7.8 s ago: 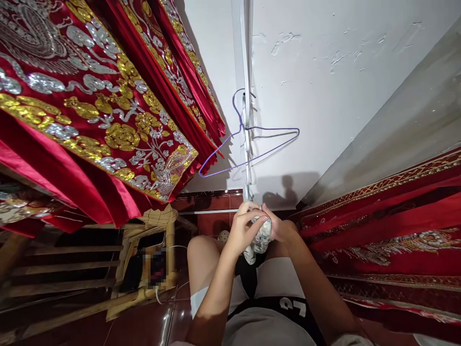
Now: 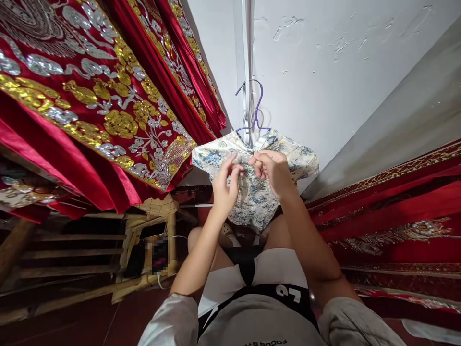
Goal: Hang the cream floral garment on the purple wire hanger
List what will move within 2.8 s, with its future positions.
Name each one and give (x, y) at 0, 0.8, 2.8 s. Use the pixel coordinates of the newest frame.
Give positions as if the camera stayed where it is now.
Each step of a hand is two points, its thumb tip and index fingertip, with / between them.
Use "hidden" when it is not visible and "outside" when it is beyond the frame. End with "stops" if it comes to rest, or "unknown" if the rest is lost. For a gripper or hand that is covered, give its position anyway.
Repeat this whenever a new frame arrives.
cream floral garment: (254, 185) (257, 171) (243, 205)
right hand: (253, 154)/(251, 166) (253, 195)/(248, 203) (262, 160)/(265, 166)

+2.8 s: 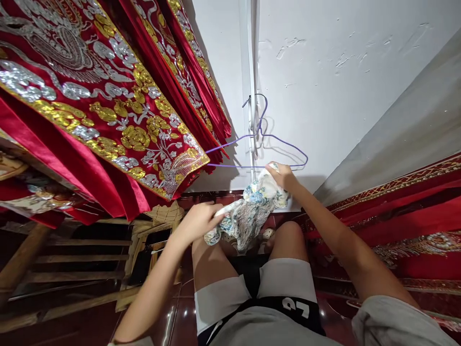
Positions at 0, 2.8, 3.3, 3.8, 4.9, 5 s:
cream floral garment: (249, 211) (191, 229) (234, 195) (235, 195) (248, 189) (249, 189)
purple wire hanger: (256, 147) hidden (258, 137) (251, 143) stops
right hand: (267, 167)/(270, 173) (285, 265)/(258, 237) (277, 229)/(264, 232) (257, 215)/(259, 227) (258, 158)/(256, 171) (251, 151)/(248, 163)

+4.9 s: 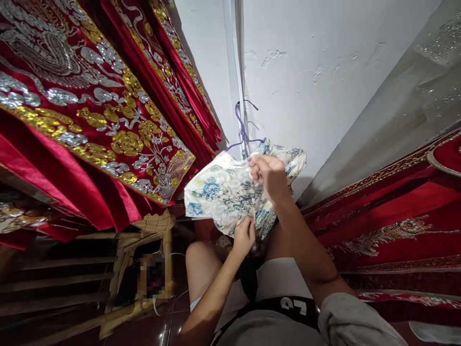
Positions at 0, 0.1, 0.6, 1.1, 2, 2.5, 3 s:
cream floral garment: (241, 190) (242, 190) (244, 188) (248, 185) (253, 226) (235, 217) (246, 207)
purple wire hanger: (243, 145) (243, 145) (243, 145) (243, 145) (243, 145) (243, 145) (264, 152)
left hand: (253, 220)/(255, 226) (254, 214)/(253, 220) (235, 163)/(237, 167) (197, 201)/(196, 188) (241, 218)/(238, 229) (214, 231)/(205, 233) (220, 179)/(215, 181)
right hand: (250, 160)/(248, 173) (243, 153)/(241, 165) (245, 174)/(246, 185) (243, 214)/(248, 226) (251, 206)/(252, 204) (256, 181)/(250, 179) (270, 189)/(269, 191)

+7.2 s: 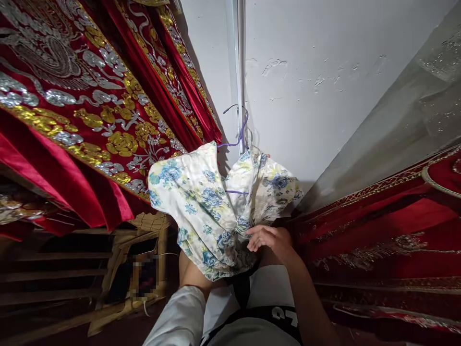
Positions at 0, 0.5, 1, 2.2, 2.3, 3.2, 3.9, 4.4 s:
cream floral garment: hidden (234, 197) (233, 197) (241, 191) (242, 192) (247, 182) (249, 241) (242, 216)
right hand: (259, 228)/(247, 234) (244, 212)/(245, 220) (240, 216)/(243, 223) (248, 161)/(242, 172) (246, 167)/(241, 178) (240, 214)/(239, 223) unknown

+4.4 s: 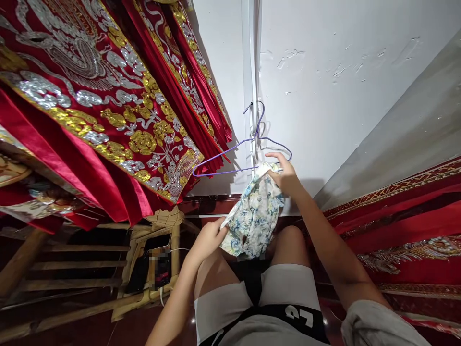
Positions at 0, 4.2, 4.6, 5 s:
cream floral garment: (255, 213) (242, 195) (236, 193) (258, 184)
left hand: (231, 226)/(232, 233) (244, 220)/(244, 214) (230, 220)/(223, 215) (255, 222)/(255, 225)
right hand: (265, 173)/(263, 166) (257, 219)/(257, 234) (261, 216)/(263, 231) (254, 212)/(253, 223)

